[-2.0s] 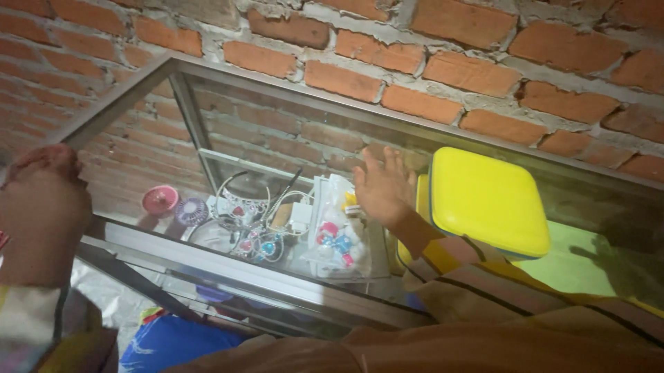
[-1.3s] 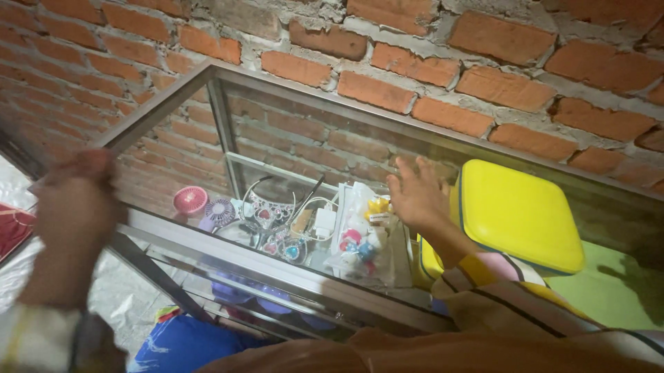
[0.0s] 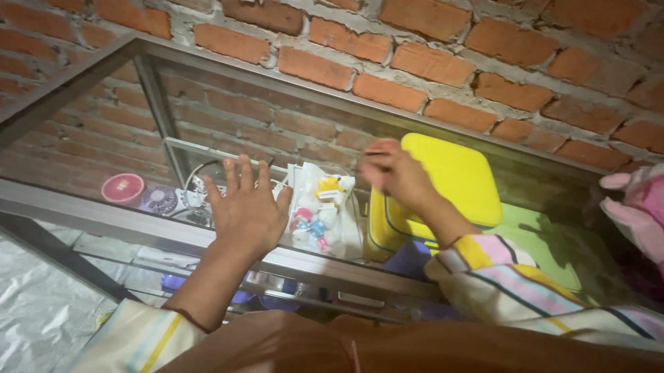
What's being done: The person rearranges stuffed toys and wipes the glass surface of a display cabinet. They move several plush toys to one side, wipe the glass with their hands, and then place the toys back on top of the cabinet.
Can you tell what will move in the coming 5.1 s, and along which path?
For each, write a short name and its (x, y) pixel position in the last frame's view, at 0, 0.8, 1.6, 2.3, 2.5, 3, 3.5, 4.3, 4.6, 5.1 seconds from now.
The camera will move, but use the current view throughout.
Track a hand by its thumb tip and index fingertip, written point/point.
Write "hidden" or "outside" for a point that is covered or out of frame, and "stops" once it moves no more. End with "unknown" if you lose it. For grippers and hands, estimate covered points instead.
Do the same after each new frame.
small reddish-pink cloth: (378, 161) (463, 164) (457, 129) (433, 124) (501, 150) (428, 174) (523, 189) (508, 192) (410, 201) (255, 155)
left hand: (285, 191)/(259, 161) (288, 189)/(257, 159) (361, 172)/(335, 145) (363, 170)/(337, 146) (362, 169)/(335, 142) (357, 170)/(332, 144) (352, 169)/(327, 142) (350, 169)/(327, 144) (393, 184)/(385, 178) (296, 167)/(276, 146)
right hand: (379, 175)/(369, 160) (453, 171)/(451, 166) (419, 136)/(410, 123) (433, 140)/(422, 129) (488, 163)/(481, 155) (438, 201)/(428, 183) (518, 200)/(514, 183) (499, 203)/(500, 195) (438, 178)/(441, 170) (419, 192)/(427, 173)

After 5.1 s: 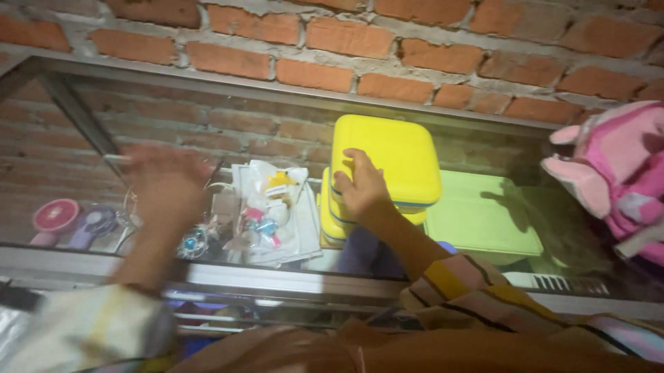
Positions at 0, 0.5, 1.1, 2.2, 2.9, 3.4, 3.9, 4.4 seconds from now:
small reddish-pink cloth: (156, 160) (259, 231) (85, 229) outside outside (90, 200) (25, 187) (17, 169)
left hand: (207, 166)/(182, 147) (260, 256)/(261, 234) (126, 238)/(105, 216) outside outside (126, 221)/(124, 195) (88, 194)/(74, 187) (34, 205)/(42, 178)
right hand: (339, 175)/(348, 154) (325, 185)/(339, 154) (205, 257)/(194, 218) (177, 246)/(163, 208) (173, 240)/(159, 203) (173, 245)/(159, 206) stops

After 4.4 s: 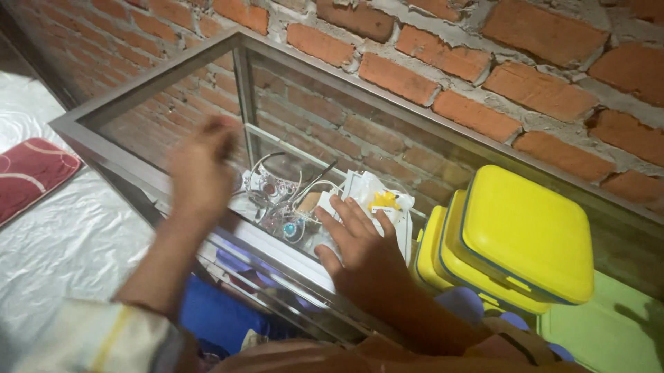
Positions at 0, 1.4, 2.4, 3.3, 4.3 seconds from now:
small reddish-pink cloth: (220, 128) (368, 91) (348, 153) (552, 223) (487, 167)
left hand: (218, 163)/(233, 142) (383, 116)/(381, 95) (355, 167)/(339, 131) (454, 211)/(429, 174) (456, 212)/(437, 179)
right hand: (322, 253)/(321, 213) (295, 202)/(316, 160) (355, 175)/(345, 156) (550, 250)/(540, 232) (477, 190)/(474, 173)

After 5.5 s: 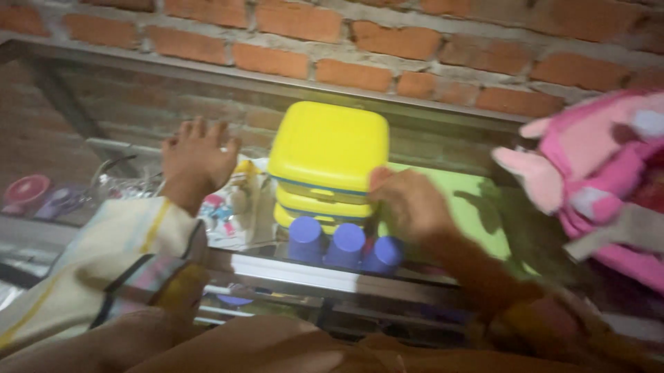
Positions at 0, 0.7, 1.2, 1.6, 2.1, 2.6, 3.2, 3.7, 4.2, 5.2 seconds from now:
small reddish-pink cloth: (381, 180) (418, 190) (516, 231) (385, 230) (476, 229) (503, 235) (358, 166) (358, 180) (360, 217) (252, 222)
left hand: (236, 141)/(222, 120) (327, 187)/(306, 158) (332, 183)/(309, 153) (336, 184)/(313, 154) (333, 186)/(312, 155) (332, 186)/(310, 155) (332, 188)/(308, 158) (333, 188)/(311, 159) (333, 176)/(326, 165) (240, 250)/(248, 216)
right hand: (383, 200)/(377, 194) (417, 209)/(411, 197) (524, 251)/(508, 237) (410, 255)/(392, 246) (481, 240)/(468, 230) (514, 274)/(494, 236) (362, 203)/(353, 180) (363, 221)/(356, 185) (406, 180)/(387, 166) (271, 180)/(266, 164)

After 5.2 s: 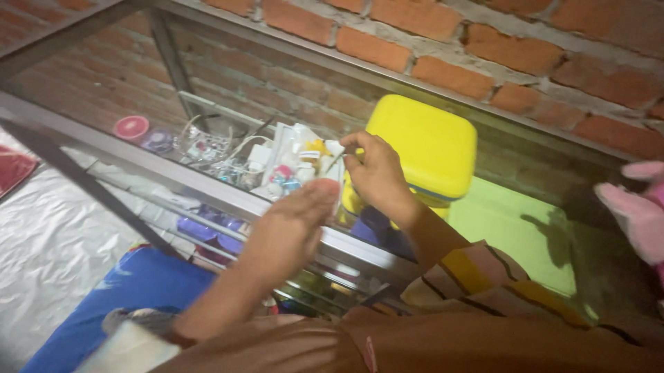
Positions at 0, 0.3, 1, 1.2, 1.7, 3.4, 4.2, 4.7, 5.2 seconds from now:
small reddish-pink cloth: (325, 194) (121, 129) (62, 97) (175, 109) hidden hidden (75, 59) (215, 102) (239, 75)
left hand: (308, 217)/(322, 187) (153, 142)/(149, 140) (93, 103)/(84, 91) (187, 134)/(179, 112) (33, 64)/(4, 56) unknown
right hand: (347, 158)/(345, 142) (319, 159)/(316, 144) (215, 132)/(236, 102) (200, 115)/(229, 88) (197, 108)/(224, 80) (201, 107)/(225, 73) (198, 107)/(222, 78) (233, 84)/(234, 61) (236, 99)/(233, 86)

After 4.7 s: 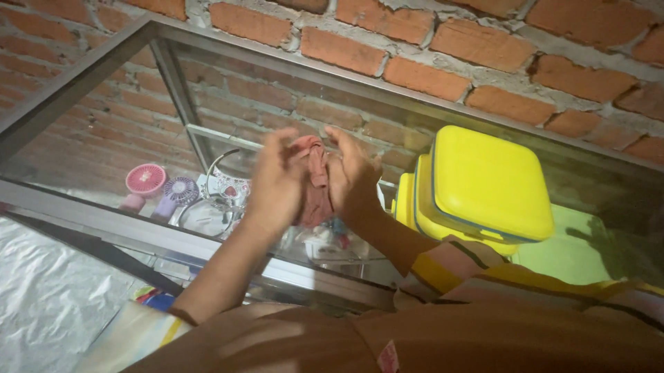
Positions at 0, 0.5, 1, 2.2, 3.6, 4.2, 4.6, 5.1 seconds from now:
small reddish-pink cloth: (312, 178) (332, 141) (389, 98) (360, 98) (199, 146) (50, 159) (58, 93) (43, 97)
left hand: (299, 161)/(294, 135) (265, 174)/(241, 146) (264, 173)/(238, 144) (264, 175)/(237, 148) (249, 166)/(227, 141) (122, 157)/(70, 142) (157, 105)/(109, 94) (108, 112)/(99, 113)
right hand: (334, 155)/(331, 128) (330, 169)/(324, 153) (384, 112)/(380, 109) (362, 126)/(347, 108) (297, 153)/(293, 133) stops

